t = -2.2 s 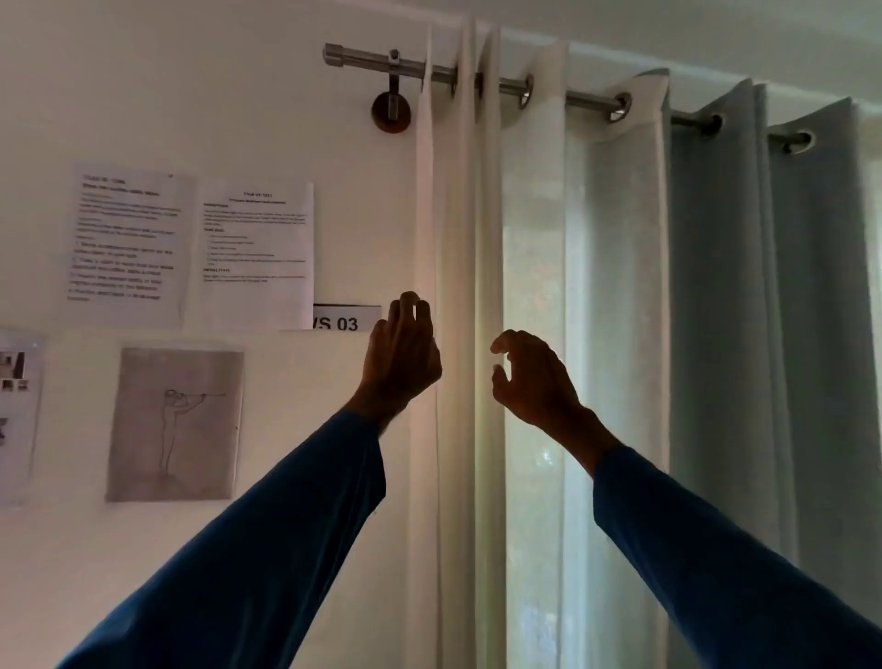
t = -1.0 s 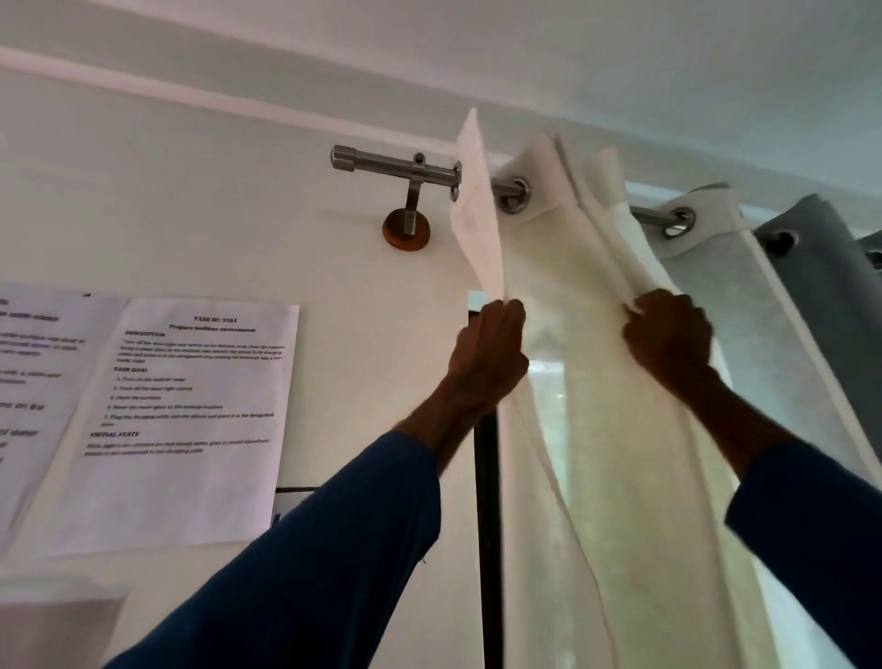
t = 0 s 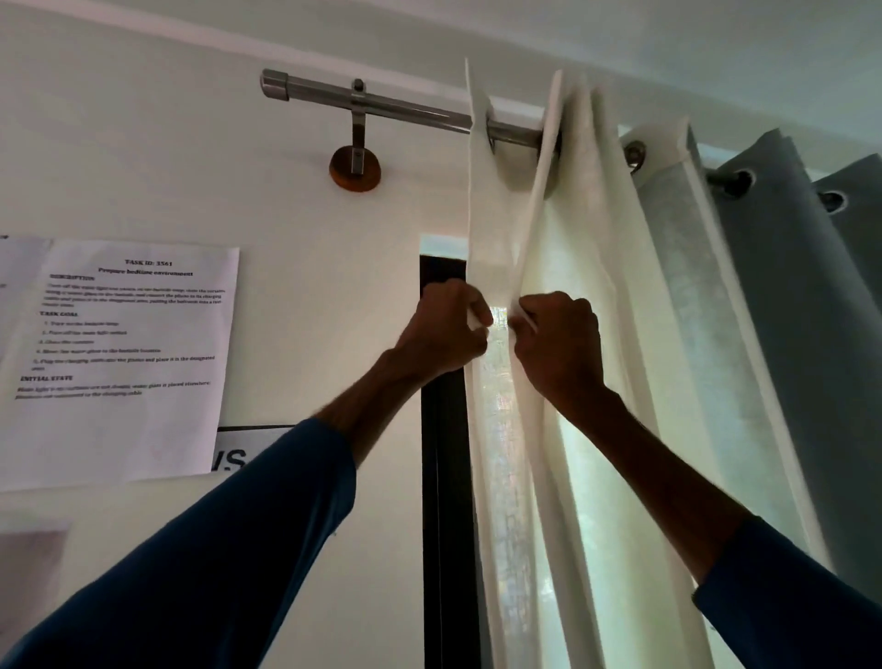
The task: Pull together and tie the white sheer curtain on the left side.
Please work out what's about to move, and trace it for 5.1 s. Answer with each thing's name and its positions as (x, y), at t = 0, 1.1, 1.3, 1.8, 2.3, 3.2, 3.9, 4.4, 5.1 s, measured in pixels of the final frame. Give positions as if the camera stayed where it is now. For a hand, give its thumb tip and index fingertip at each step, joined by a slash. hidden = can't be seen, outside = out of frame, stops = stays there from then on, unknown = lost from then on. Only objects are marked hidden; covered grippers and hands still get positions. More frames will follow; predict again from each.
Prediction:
white sheer curtain: (599, 400) (629, 402) (631, 407) (616, 418) (592, 406) (564, 402) (591, 411) (586, 405) (596, 416)
left hand: (476, 333)/(485, 327) (565, 355)/(525, 386) (566, 377)/(530, 383) (498, 373)/(502, 372) (445, 372)/(466, 337) (428, 375)/(449, 355) (478, 386)/(488, 360) (481, 395)/(494, 373) (524, 388)/(489, 423)
right hand: (530, 322)/(543, 340) (545, 406)/(548, 415) (548, 404)/(556, 414) (613, 366)/(627, 329) (626, 330)/(644, 301) (505, 307)/(501, 319) (537, 409)/(547, 434) (512, 426)/(513, 430) (498, 441)/(499, 450)

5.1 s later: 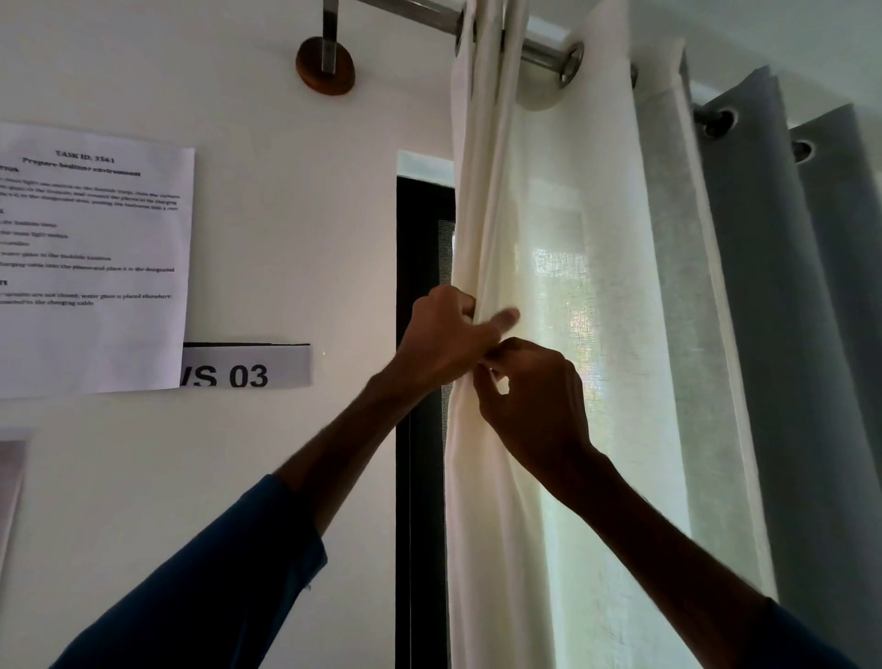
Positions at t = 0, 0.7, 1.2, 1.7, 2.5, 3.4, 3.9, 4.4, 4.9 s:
white sheer curtain: (572, 338) (559, 330) (539, 348) (530, 373) (561, 386) (561, 414) (548, 411) (518, 407) (469, 430)
left hand: (507, 310)/(472, 341) (435, 320)/(406, 270) (444, 317)/(422, 350) (439, 316)/(415, 349) (480, 342)/(468, 361) (497, 348)/(476, 348) (470, 340)/(444, 351) (462, 340)/(445, 357) (446, 340)/(422, 353)
right hand: (479, 359)/(479, 367) (602, 300)/(667, 273) (514, 317)/(503, 300) (514, 345)/(495, 311) (502, 360)/(507, 367) (524, 383)/(519, 370) (592, 386)/(675, 370) (581, 387)/(569, 391) (481, 405)/(473, 395)

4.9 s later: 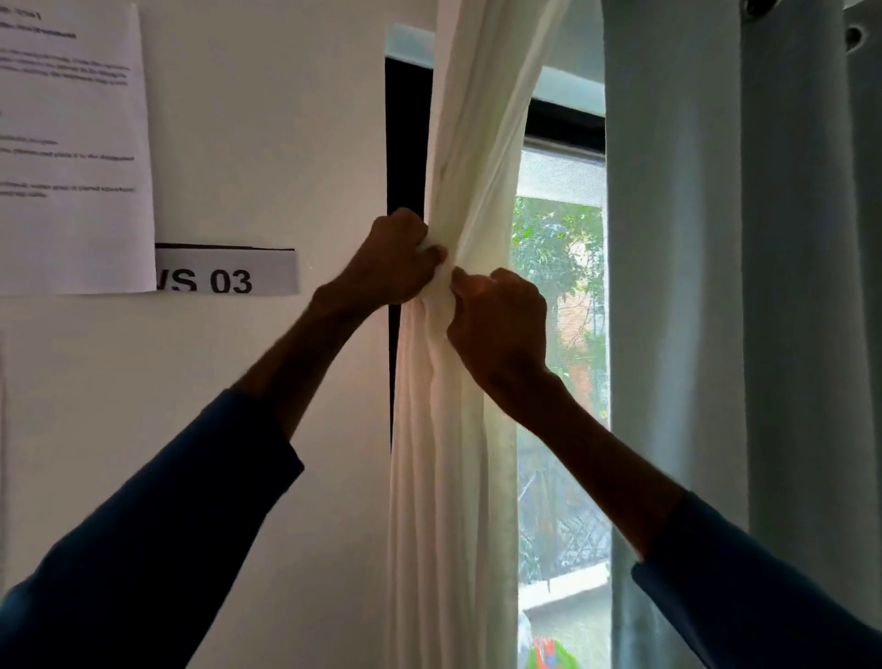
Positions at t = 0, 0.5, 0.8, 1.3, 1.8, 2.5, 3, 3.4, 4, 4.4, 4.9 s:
white sheer curtain: (462, 338) (501, 345) (499, 345) (503, 343) (510, 324) (514, 337) (523, 409) (541, 399) (543, 520) (549, 603) (540, 595)
left hand: (438, 245)/(412, 257) (499, 250)/(479, 270) (487, 273)/(479, 285) (499, 276)/(468, 280) (500, 266)/(494, 267) (489, 300)/(461, 292) (488, 354)/(458, 359) (499, 371)/(470, 388) (532, 500)/(490, 533) (538, 578)/(509, 628) (577, 609)/(539, 641)
right hand: (474, 312)/(467, 302) (522, 305)/(517, 312) (515, 299)/(511, 302) (522, 328)/(496, 305) (528, 283)/(506, 291) (529, 317)/(533, 314) (537, 416)/(548, 416) (555, 403)/(570, 390) (551, 523)/(567, 506) outside/(558, 617) outside/(541, 622)

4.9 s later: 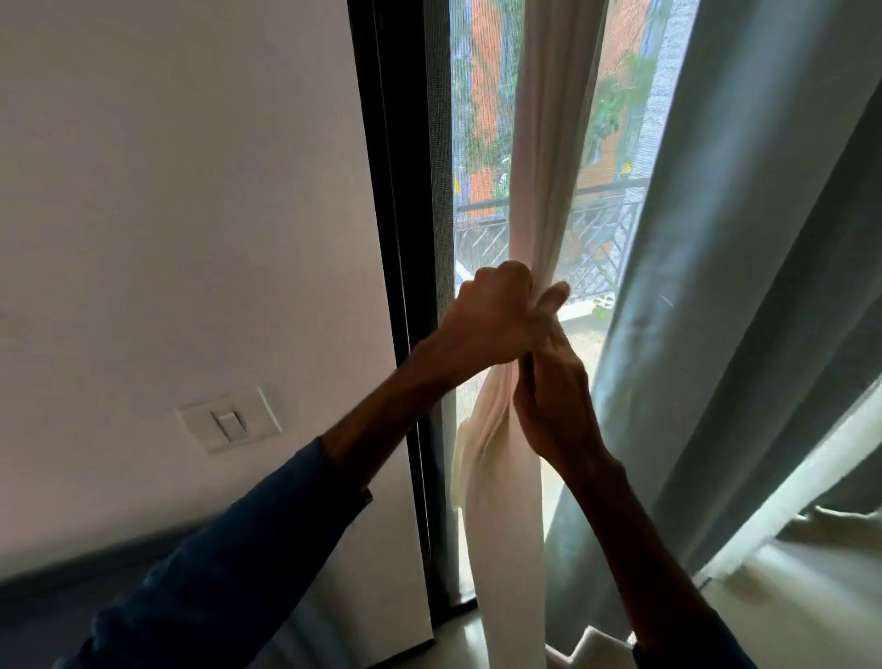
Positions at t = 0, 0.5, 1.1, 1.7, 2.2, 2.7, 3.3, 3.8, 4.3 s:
white sheer curtain: (531, 276) (522, 284) (538, 356) (533, 386) (545, 388) (541, 384) (518, 381) (524, 373) (514, 375)
white fabric tieback strap: hidden hidden (506, 490) (506, 490) (504, 482) (491, 483) (474, 460) (498, 500) hidden
left hand: (568, 284)/(523, 314) (537, 285)/(513, 292) (503, 363)/(497, 371) (512, 506)/(487, 490) (483, 476)/(491, 494) (505, 477)/(496, 471) (455, 438)/(460, 434) (504, 450)/(499, 449) (539, 446)/(495, 422)
right hand: (530, 347)/(528, 301) (502, 345)/(521, 367) (529, 352)/(538, 365) (515, 439)/(537, 448) (531, 437)/(561, 467) (525, 438)/(541, 455) (498, 464)/(502, 460) (508, 457)/(526, 429) (505, 465)/(509, 441)

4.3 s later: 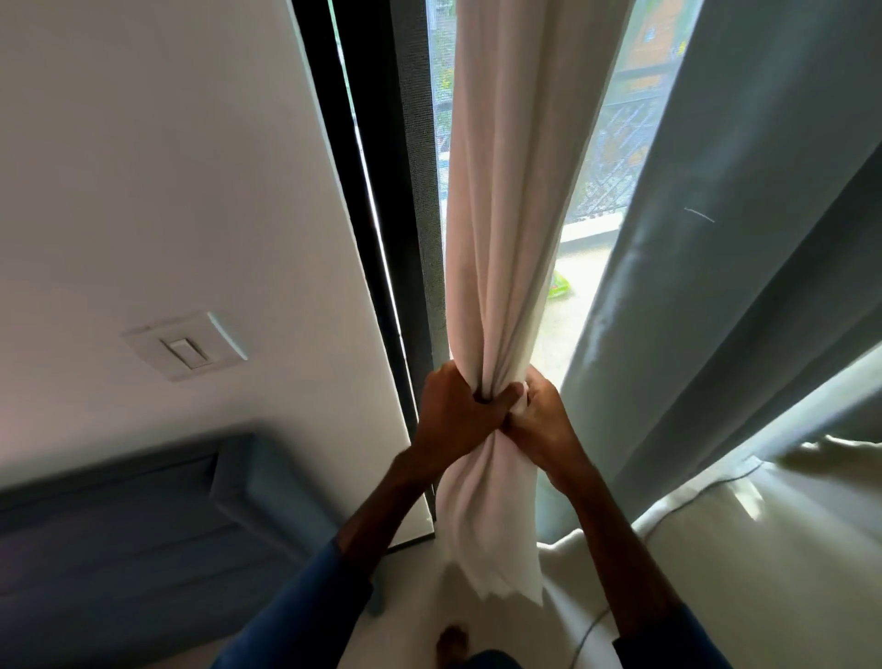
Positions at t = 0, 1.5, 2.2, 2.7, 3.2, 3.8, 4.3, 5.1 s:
white sheer curtain: (499, 303) (487, 297) (511, 306) (485, 310) (502, 316) (480, 315) (501, 288) (512, 279)
white fabric tieback strap: hidden (457, 430) (479, 416) (431, 438) (509, 434) (566, 406) (495, 445) (486, 390)
left hand: (520, 385)/(476, 356) (514, 355)/(495, 361) (471, 420)/(477, 412) (443, 395)/(439, 396) (462, 432)/(492, 423) (488, 377)/(483, 366) (492, 383)/(478, 374) (499, 390)/(495, 396)
right hand: (480, 404)/(491, 376) (452, 438)/(452, 442) (486, 415)/(494, 394) unknown

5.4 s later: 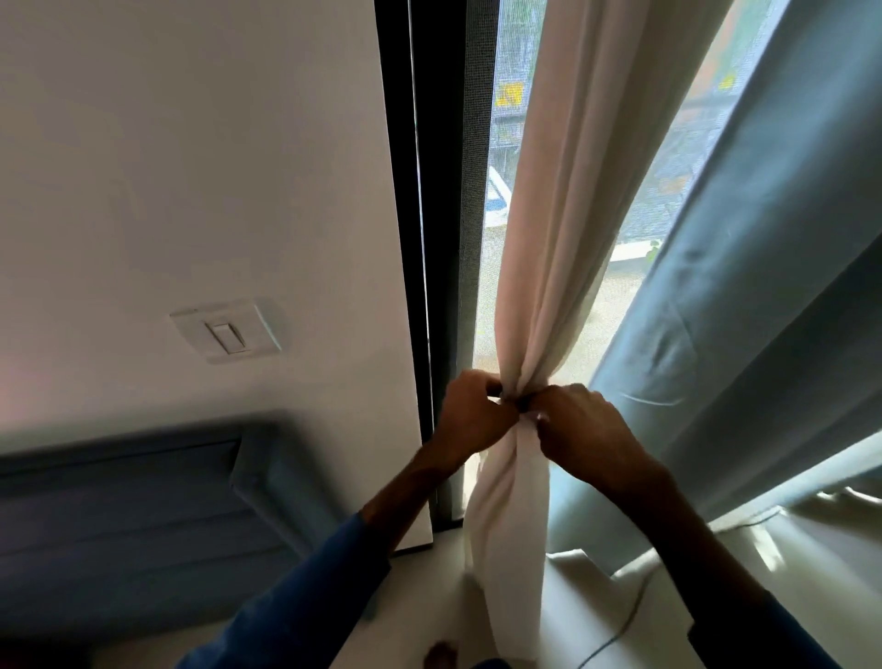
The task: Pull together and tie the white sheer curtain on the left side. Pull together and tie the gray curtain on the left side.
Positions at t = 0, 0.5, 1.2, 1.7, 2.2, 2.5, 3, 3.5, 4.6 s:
white sheer curtain: (544, 310) (538, 310) (539, 305) (531, 311) (557, 254) stops
white fabric tieback strap: (521, 406) (520, 400) (512, 412) (510, 388) (518, 371) (524, 360) hidden hidden hidden
left hand: (524, 403)/(517, 408) (514, 398)/(516, 395) (515, 419)/(513, 413) (506, 382)/(495, 399) (612, 332)/(617, 329) (828, 125)/(858, 85) unknown
right hand: (543, 419)/(518, 403) (530, 408)/(513, 406) (516, 424)/(516, 406) (534, 408)/(522, 375) (633, 322)/(633, 289) outside unknown

